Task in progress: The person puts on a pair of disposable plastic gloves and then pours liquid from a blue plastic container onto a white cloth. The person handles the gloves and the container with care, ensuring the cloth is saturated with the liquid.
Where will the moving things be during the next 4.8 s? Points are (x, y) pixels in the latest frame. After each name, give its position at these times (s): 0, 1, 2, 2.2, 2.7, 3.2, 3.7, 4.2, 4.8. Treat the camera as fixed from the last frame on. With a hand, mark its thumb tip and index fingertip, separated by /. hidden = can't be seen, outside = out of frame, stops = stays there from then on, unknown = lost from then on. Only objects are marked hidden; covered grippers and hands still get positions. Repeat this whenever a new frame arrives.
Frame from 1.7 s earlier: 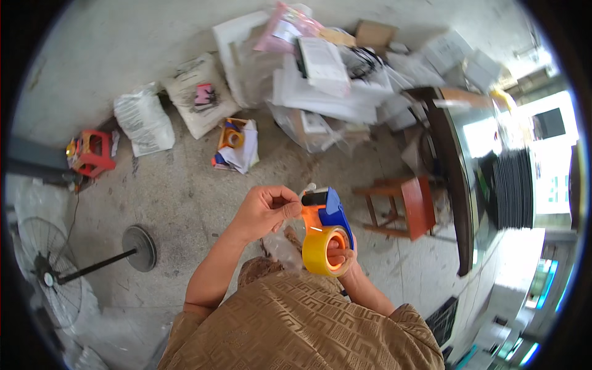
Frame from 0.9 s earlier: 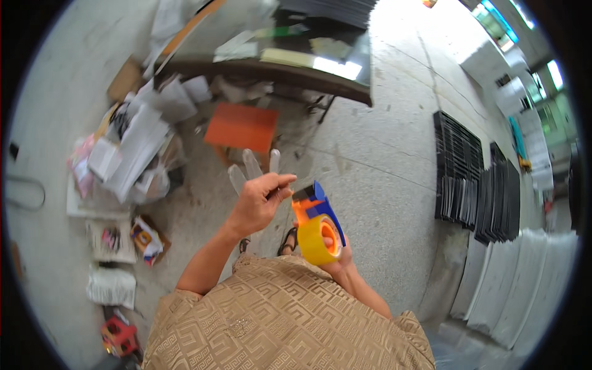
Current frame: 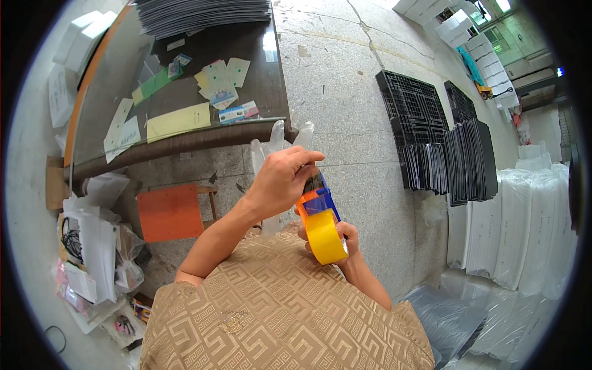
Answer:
orange and blue tape dispenser with yellow tape roll: (320, 216) (348, 81) (288, 54) (291, 49) (296, 31) (292, 29) (305, 42) (360, 63) (371, 83)
clear disposable plastic glove: (273, 162) (285, 90) (265, 100) (266, 99) (257, 86) (255, 55) hidden hidden (298, 71)
left hand: (314, 170)/(321, 158) (278, 55)/(271, 45) (265, 107)/(260, 102) (273, 99)/(265, 92) (258, 82)/(241, 81) (253, 53)/(243, 53) (262, 55)/(257, 51) (298, 86)/(294, 86) (308, 85)/(301, 82)
right hand: (332, 228)/(304, 212) (356, 79)/(333, 90) (293, 48)/(279, 67) (294, 43)/(280, 61) (300, 25)/(286, 41) (302, 24)/(283, 40) (317, 40)/(301, 46) (367, 62)/(349, 66) (378, 81)/(360, 86)

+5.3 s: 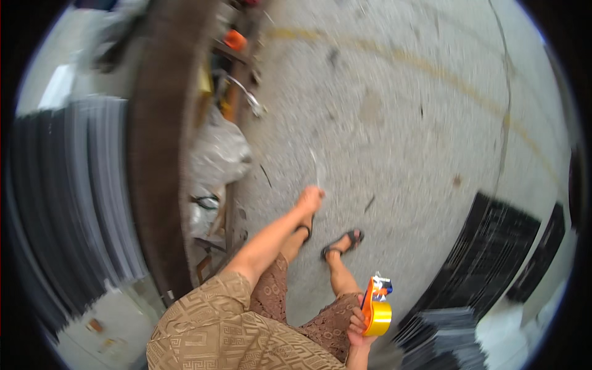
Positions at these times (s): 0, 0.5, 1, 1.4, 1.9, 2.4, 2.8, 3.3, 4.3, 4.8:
orange and blue tape dispenser with yellow tape roll: (377, 306) (486, 272) hidden hidden hidden hidden hidden hidden outside outside
clear disposable plastic glove: (318, 172) outside (145, 32) (156, 0) (141, 76) (133, 64) (129, 63) (151, 50) hidden hidden
left hand: (318, 197)/(324, 194) outside (136, 55)/(127, 68) (160, 8)/(146, 17) (147, 86)/(138, 104) (140, 58)/(130, 74) (129, 63)/(119, 80) (135, 76)/(123, 119) unknown
right hand: (383, 312)/(361, 297) (494, 282)/(451, 239) unknown

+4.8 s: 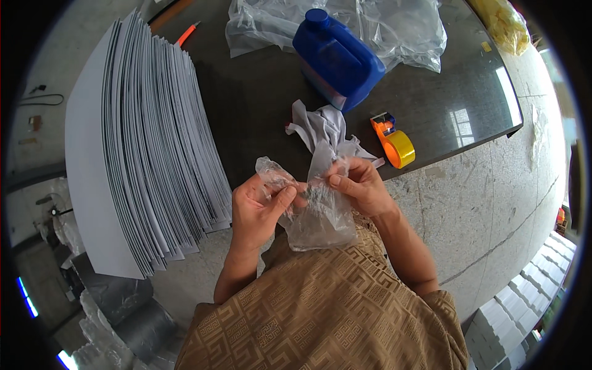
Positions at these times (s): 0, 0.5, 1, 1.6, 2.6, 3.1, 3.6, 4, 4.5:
clear disposable plastic glove: (317, 206) (323, 194) (321, 185) (325, 194) (339, 183) (349, 187) (298, 175) (273, 173) (273, 163)
left hand: (293, 188)/(293, 181) (297, 181)/(300, 181) (290, 178)/(290, 168) (299, 172)/(302, 161) (313, 162)/(310, 146) (323, 162)/(318, 144) (269, 151)/(271, 156) (253, 163)/(244, 161) (286, 182)/(280, 170)
right hand: (332, 181)/(326, 175) (344, 183)/(345, 172) (342, 183)/(340, 164) (333, 180)/(329, 166) (345, 175)/(346, 163) (360, 172)/(361, 155) (314, 167)/(330, 132) (292, 193)/(284, 170) (351, 177)/(348, 170)

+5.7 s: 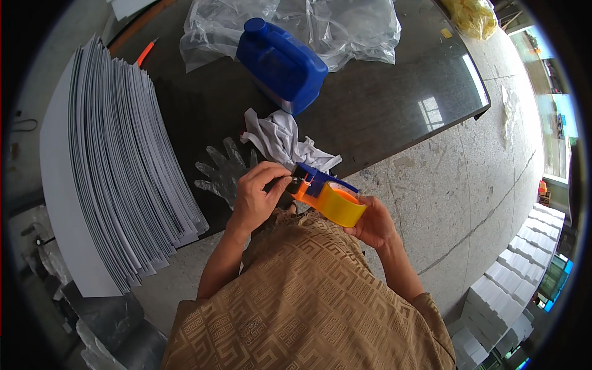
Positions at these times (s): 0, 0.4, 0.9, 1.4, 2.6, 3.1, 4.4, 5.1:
orange and blue tape dispenser with yellow tape roll: (327, 195) (328, 205) (327, 216) (348, 210) (352, 224) (334, 230) (375, 153) (367, 121)
left hand: (290, 180)/(287, 174) (277, 194)/(281, 196) (281, 196)/(283, 198) (273, 178)/(285, 180) (312, 196)/(314, 194) (298, 197)/(300, 198) (256, 192)/(257, 186) (257, 194)/(245, 175)
right hand: (365, 197)/(339, 192) (367, 202)/(339, 193) (356, 198)/(335, 200) (380, 242)/(371, 212) (372, 251)/(360, 230) (352, 257)/(338, 235) (365, 171)/(362, 152) (352, 138)/(349, 122)

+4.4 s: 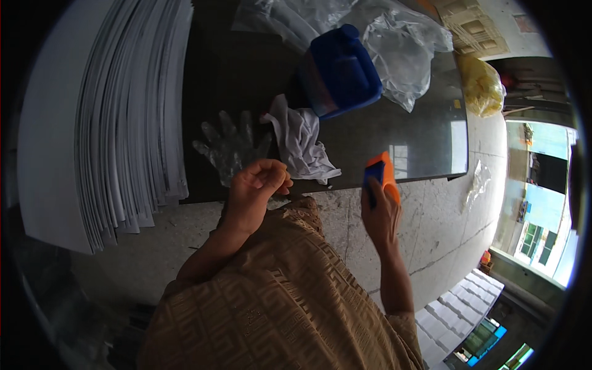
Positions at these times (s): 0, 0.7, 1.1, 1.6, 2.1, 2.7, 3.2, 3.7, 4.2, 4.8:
orange and blue tape dispenser with yellow tape roll: (381, 179) (370, 150) (363, 149) stops
clear disposable plastic glove: (233, 150) (233, 150) (233, 150) (233, 150) (233, 150) (240, 154) stops
left hand: (283, 175)/(285, 169) (273, 178)/(264, 154) (269, 180)/(262, 159) (259, 179)/(252, 165) (253, 177)/(234, 159) (238, 168)/(232, 156) (240, 167)/(236, 154) (241, 163)/(236, 150) stops
right hand: (368, 191)/(372, 175) (350, 158)/(353, 145) (295, 163)/(292, 151) (259, 170)/(257, 160) (250, 171)/(252, 170) (234, 134)/(238, 135) (235, 133)/(239, 133) (235, 133)/(239, 131) (235, 132)/(238, 131) (248, 130)/(252, 114)

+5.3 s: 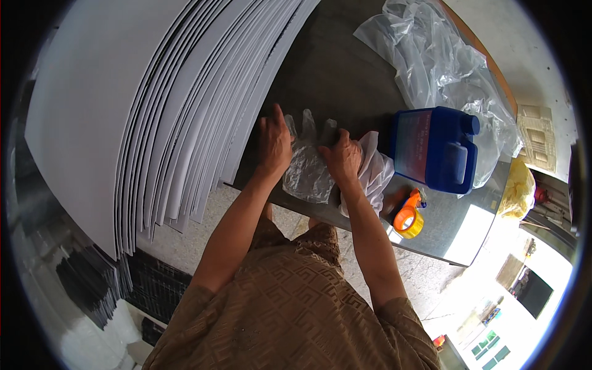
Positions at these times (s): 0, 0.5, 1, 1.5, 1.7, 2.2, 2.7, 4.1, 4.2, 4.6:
clear disposable plastic glove: (309, 162) (321, 171) (351, 228) (376, 250) (377, 248) (375, 246) (376, 249) (368, 267) stops
left hand: (289, 135)/(282, 112) (297, 161)/(294, 159) (329, 225)/(330, 202) (353, 248)/(346, 236) (352, 247)/(363, 241) (351, 237)/(367, 229) (350, 244)/(359, 231) (368, 249)/(362, 243) (367, 249)/(364, 240) (358, 261)/(364, 244)
right hand: (323, 149)/(340, 132) (338, 169)/(342, 167) (358, 214)/(355, 211) (382, 236)/(380, 232) (382, 237)/(382, 231) (380, 238)/(381, 234) (382, 242)/(387, 237) (378, 251)/(383, 247) stops

